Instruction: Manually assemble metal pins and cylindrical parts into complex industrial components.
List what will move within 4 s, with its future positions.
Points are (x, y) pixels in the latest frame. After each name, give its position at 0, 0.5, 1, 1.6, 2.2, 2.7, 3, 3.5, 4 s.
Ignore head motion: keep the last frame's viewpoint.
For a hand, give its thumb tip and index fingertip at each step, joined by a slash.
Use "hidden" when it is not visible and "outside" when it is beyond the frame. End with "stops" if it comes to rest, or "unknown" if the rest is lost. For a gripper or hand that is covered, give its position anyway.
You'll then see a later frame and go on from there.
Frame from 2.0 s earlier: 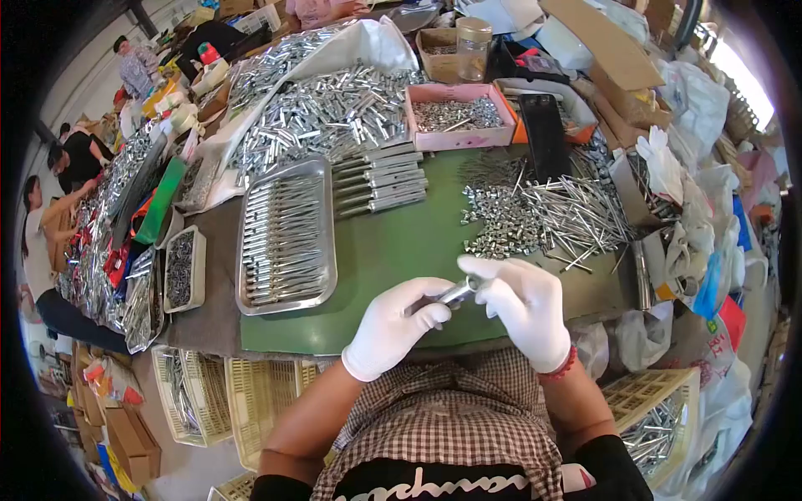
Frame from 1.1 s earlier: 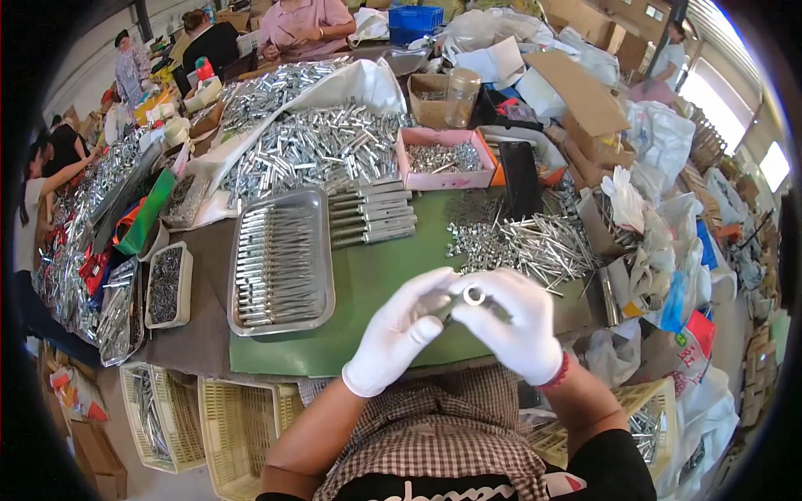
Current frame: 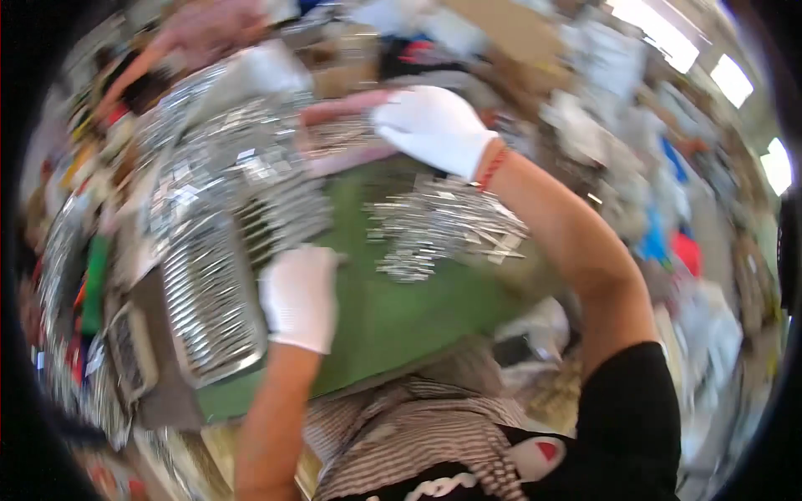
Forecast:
left hand: (326, 266)/(332, 267) (291, 257)/(296, 230) (313, 361)/(309, 344) (281, 402)/(268, 387) (307, 394)/(288, 375) (290, 433)/(268, 420) (287, 452)/(268, 444) (337, 419)/(328, 397) (374, 352)/(371, 321)
right hand: (386, 128)/(395, 127) (666, 372)/(668, 373) (644, 275)/(652, 260) (652, 200)/(651, 184) (345, 359)/(322, 322) (303, 391)/(281, 355) (257, 448)/(240, 440) (512, 336)/(507, 316) (679, 260)/(688, 250)

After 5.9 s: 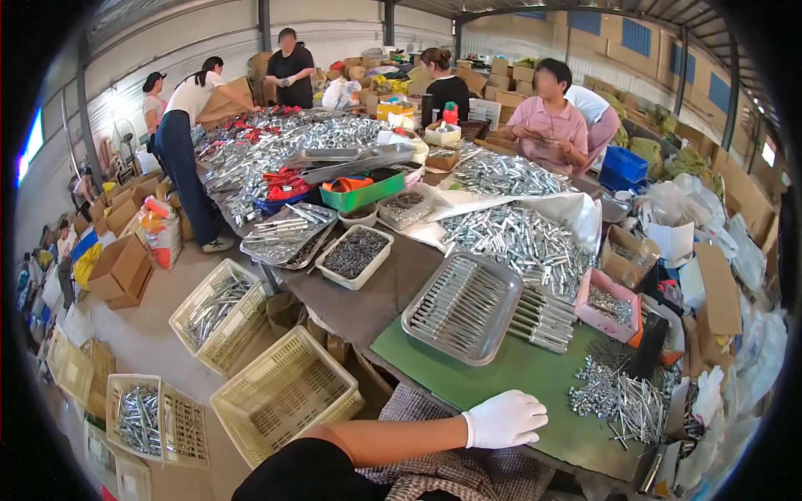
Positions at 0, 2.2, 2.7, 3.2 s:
left hand: (533, 438)/(538, 421) outside (672, 498)/(683, 479) (639, 452)/(630, 456)

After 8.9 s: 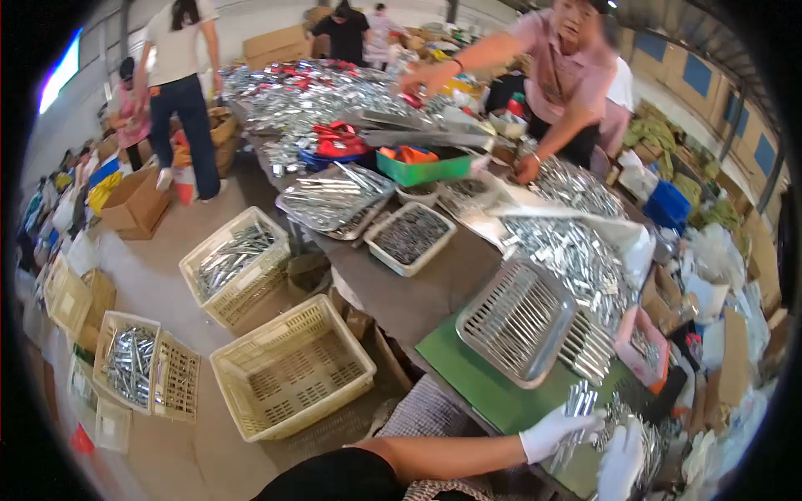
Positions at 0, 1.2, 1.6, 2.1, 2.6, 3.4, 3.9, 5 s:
bunch of hollow metal sleeves: (574, 422) (563, 406) (564, 422) (570, 421) (570, 432) (591, 421) (601, 436) (530, 395)
single metal sleeve with narrow stem: hidden (495, 488) (490, 494) (578, 497) (595, 405) hidden hidden hidden
left hand: (592, 418)/(598, 409) (571, 395)/(582, 396) (576, 400)/(586, 401) (582, 400)/(591, 405) (587, 413)/(597, 414) (578, 446)/(597, 385) (574, 449)/(602, 401) (525, 417)/(521, 384)
right hand: (623, 433)/(630, 419) (611, 439)/(599, 430) outside outside (588, 407)/(597, 393) (579, 425)/(617, 398) (593, 431)/(630, 414) (501, 330)/(510, 323)

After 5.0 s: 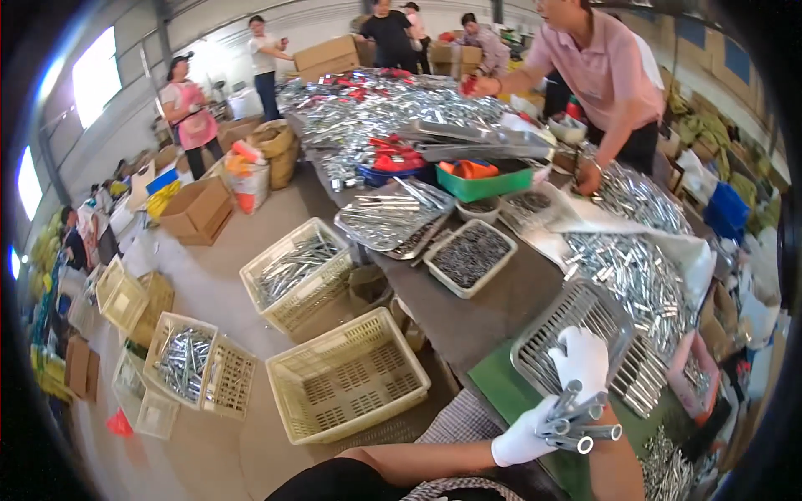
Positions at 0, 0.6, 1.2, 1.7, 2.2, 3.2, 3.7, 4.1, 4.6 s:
bunch of hollow metal sleeves: (574, 422) (578, 422) (570, 438) (573, 442) (579, 451) (571, 437) (558, 428) (552, 427) (569, 436)
long metal pin: hidden (644, 332) (625, 394) (613, 406) (601, 426) hidden hidden hidden hidden
long metal pin: hidden hidden hidden hidden hidden (564, 340) (649, 354) (627, 381) (613, 412)
left hand: (566, 444)/(567, 410) (563, 426)/(562, 410) (564, 445)/(568, 413) (566, 446)/(572, 415) (565, 449)/(576, 417) (558, 444)/(561, 416) (556, 438)/(557, 412) (554, 434)/(563, 409) (558, 446)/(571, 414)
right hand: (553, 353)/(563, 346) (647, 337)/(662, 302) (618, 404)/(633, 362) (610, 414)/(617, 395) (593, 440)/(600, 417) (555, 341)/(562, 336) (665, 344)/(676, 313) (620, 392)/(636, 360) (610, 431)/(611, 400)

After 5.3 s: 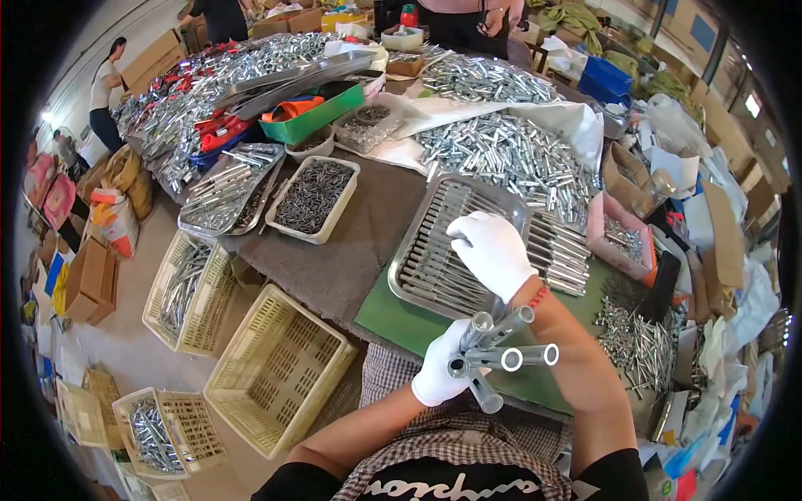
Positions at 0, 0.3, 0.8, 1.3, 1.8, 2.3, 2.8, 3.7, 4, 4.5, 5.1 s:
bunch of hollow metal sleeves: (494, 353) (492, 348) (481, 336) (475, 337) (497, 337) (485, 334) (464, 319) (460, 317) (464, 323) (480, 324) (487, 314)
long metal pin: hidden (456, 240) (548, 234) (535, 316) (536, 324) hidden hidden hidden hidden hidden hidden
long metal pin: hidden hidden hidden hidden hidden (460, 237) (562, 232) (545, 288) hidden hidden hidden
long metal pin: hidden hidden hidden hidden hidden hidden hidden hidden hidden (459, 231) (510, 226)
left hand: (489, 366)/(482, 326) (489, 363)/(484, 327) (478, 336)/(483, 321) (480, 334)/(480, 312) (488, 342)/(487, 320) (495, 350)/(479, 323) (490, 343)/(472, 312) (484, 343)/(468, 319) (486, 342)/(471, 316) (491, 346)/(475, 314) (497, 342)/(482, 308)
right hand: (458, 243)/(457, 235) (446, 244)/(452, 236) (564, 216)/(568, 174) (534, 326)/(537, 267) (572, 265)/(540, 240) (446, 239)/(451, 231) (574, 220)/(583, 182) (543, 298)/(551, 250) (538, 316)/(530, 276) (449, 234)/(452, 225) (510, 213)/(511, 196)

